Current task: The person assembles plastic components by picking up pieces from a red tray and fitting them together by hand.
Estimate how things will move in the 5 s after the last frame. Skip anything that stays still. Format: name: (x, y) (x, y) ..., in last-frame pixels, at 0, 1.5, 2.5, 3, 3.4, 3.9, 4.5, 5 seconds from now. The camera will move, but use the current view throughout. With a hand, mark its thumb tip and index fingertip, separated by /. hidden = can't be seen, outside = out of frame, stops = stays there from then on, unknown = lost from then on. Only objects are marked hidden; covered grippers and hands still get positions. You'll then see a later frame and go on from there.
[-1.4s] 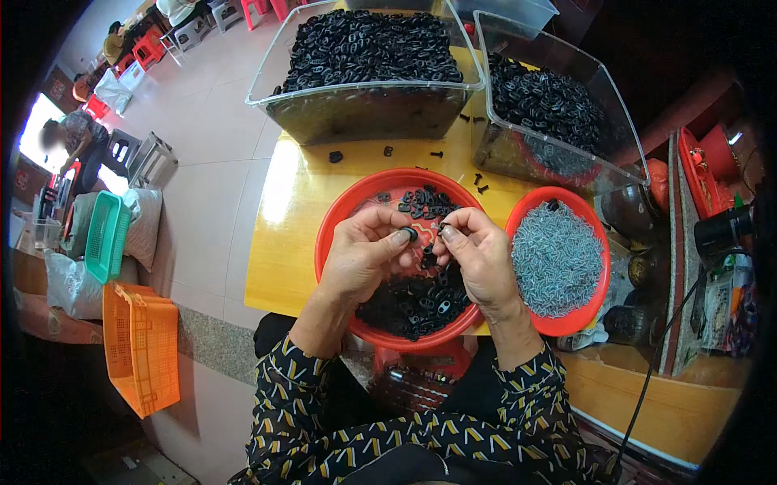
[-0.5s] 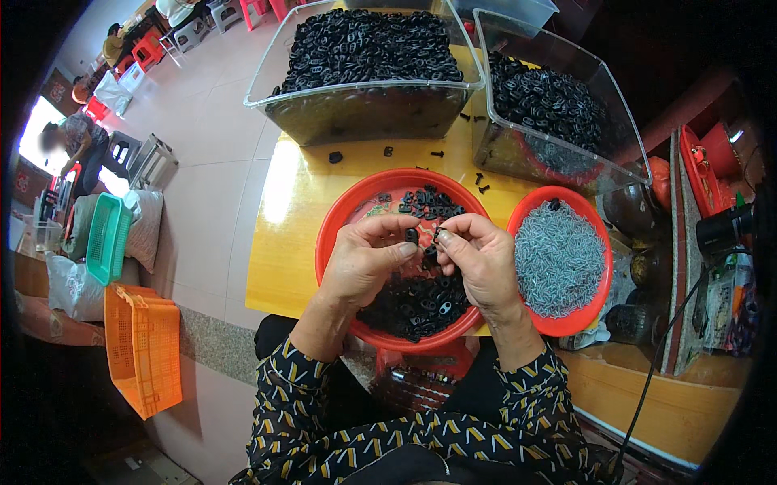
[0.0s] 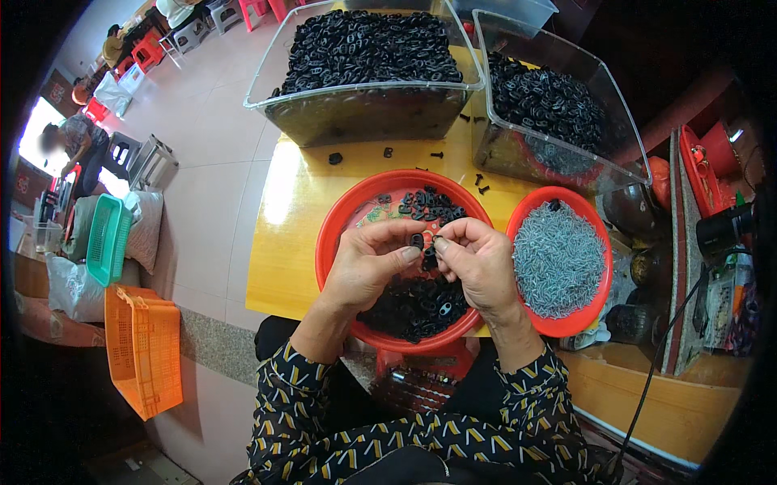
left hand: (419, 250)/(423, 225) (422, 257)/(428, 230) (422, 262)/(429, 240) (418, 252)/(423, 227) (381, 232)/(383, 212) (361, 221)/(364, 214) (387, 235)/(384, 226) (373, 218)/(374, 214)
right hand: (439, 241)/(436, 239) (436, 245)/(435, 244) (435, 254)/(425, 241) (440, 241)/(430, 234) (512, 120)/(503, 129) (407, 249)/(408, 246) (408, 264)/(403, 255) (410, 255)/(407, 250)

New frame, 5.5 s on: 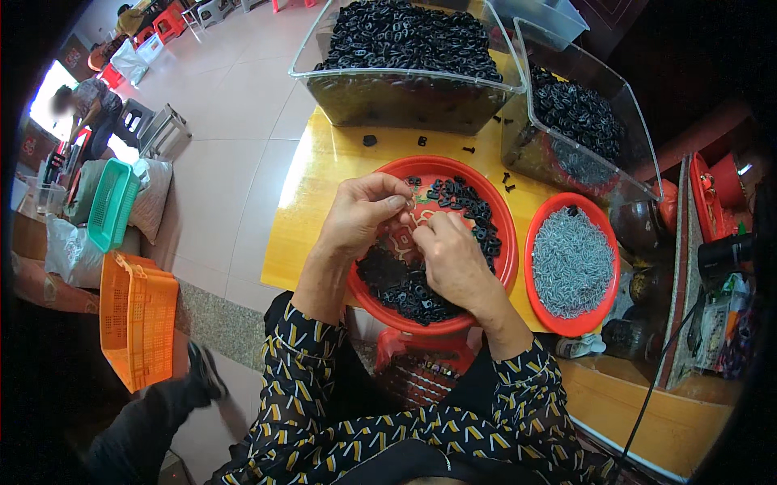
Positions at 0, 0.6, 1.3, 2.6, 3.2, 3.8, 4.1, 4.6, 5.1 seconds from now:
small black plastic insert: hidden hidden hidden (453, 219) (452, 223) (485, 204) (470, 212) (477, 206) (476, 219)
tiny metal spring: (409, 202) (435, 214) (419, 202) (443, 215) (448, 222) hidden hidden hidden (468, 216)
left hand: (406, 198)/(409, 195) (432, 216)/(434, 210) (413, 200)/(417, 212) (430, 217)/(435, 223) (442, 221)/(441, 230) (447, 244)/(454, 234) (440, 253)/(447, 245) (451, 261)/(459, 251) (450, 222)/(454, 211)
right hand: (427, 245)/(425, 239) (438, 220)/(432, 221) (449, 215)/(448, 211) (459, 222)/(453, 216) (457, 227)/(451, 222) (491, 206)/(487, 202) (478, 214)/(474, 210) (488, 209)/(486, 204) (486, 219)/(478, 207)

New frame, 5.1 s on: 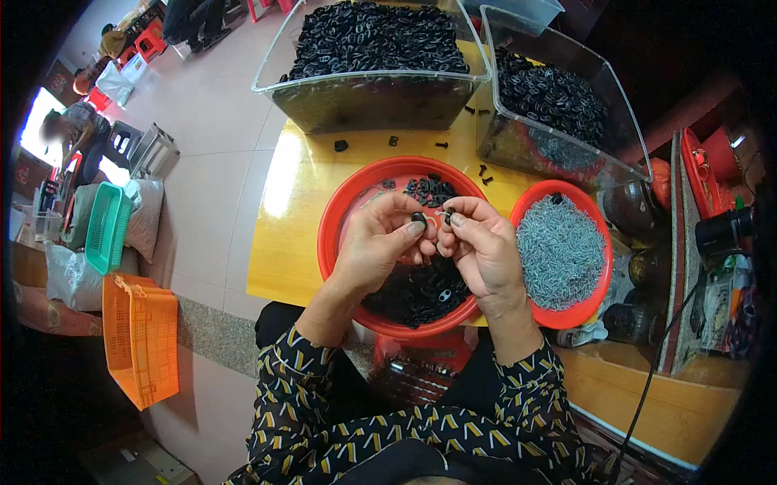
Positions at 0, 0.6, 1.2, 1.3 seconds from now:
small black plastic insert: (448, 217) (458, 209) (435, 227) (435, 227)
black oval plastic shell: (418, 219) (428, 237) (426, 227) (426, 228)
tiny metal spring: (439, 215) (455, 203) hidden hidden
left hand: (421, 222)/(424, 211) (426, 239)/(427, 232) (420, 230)/(430, 210) (420, 232)/(430, 212)
right hand: (458, 216)/(450, 205) (468, 213)/(459, 200) (443, 229)/(438, 220) (442, 229)/(437, 221)

